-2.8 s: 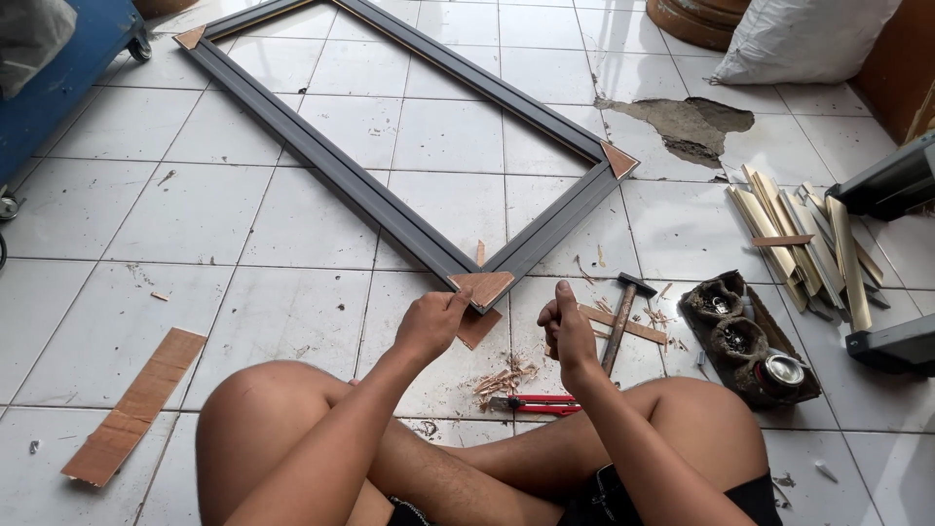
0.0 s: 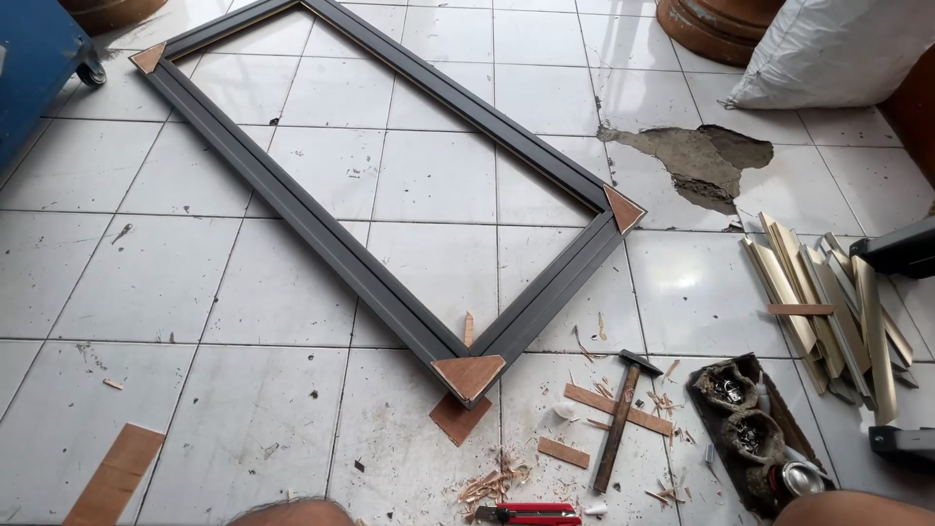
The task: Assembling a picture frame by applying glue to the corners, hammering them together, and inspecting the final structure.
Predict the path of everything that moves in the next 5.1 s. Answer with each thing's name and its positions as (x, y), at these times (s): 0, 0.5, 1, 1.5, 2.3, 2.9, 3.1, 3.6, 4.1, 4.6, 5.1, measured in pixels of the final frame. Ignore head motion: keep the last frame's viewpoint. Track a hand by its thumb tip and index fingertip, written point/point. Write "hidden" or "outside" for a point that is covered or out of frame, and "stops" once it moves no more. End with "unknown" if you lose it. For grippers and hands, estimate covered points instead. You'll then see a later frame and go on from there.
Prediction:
large dark rectangular picture frame: (387, 168) (387, 168) (394, 183) (391, 174) outside outside outside outside outside outside outside
left hand: (282, 498)/(272, 464) (420, 297)/(429, 274) (498, 342)/(484, 320) (508, 269)/(492, 274) unknown
right hand: outside (549, 278)/(535, 248) (568, 320)/(519, 290) (569, 295)/(525, 275) unknown

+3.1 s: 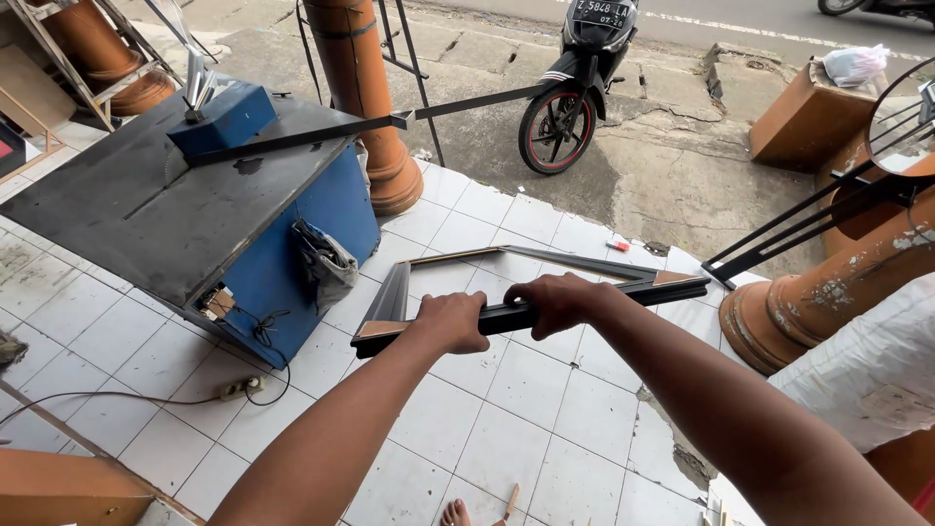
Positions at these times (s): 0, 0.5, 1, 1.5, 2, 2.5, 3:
large dark rectangular picture frame: (497, 288) (489, 166) (475, 111) (450, 89) (429, 79) (438, 84) (448, 78)
left hand: (476, 341)/(479, 312) (446, 143)/(449, 126) (436, 29)/(431, 12) outside outside outside outside
right hand: (541, 334)/(513, 305) (507, 136)/(502, 125) (494, 20)/(493, 8) outside outside outside outside

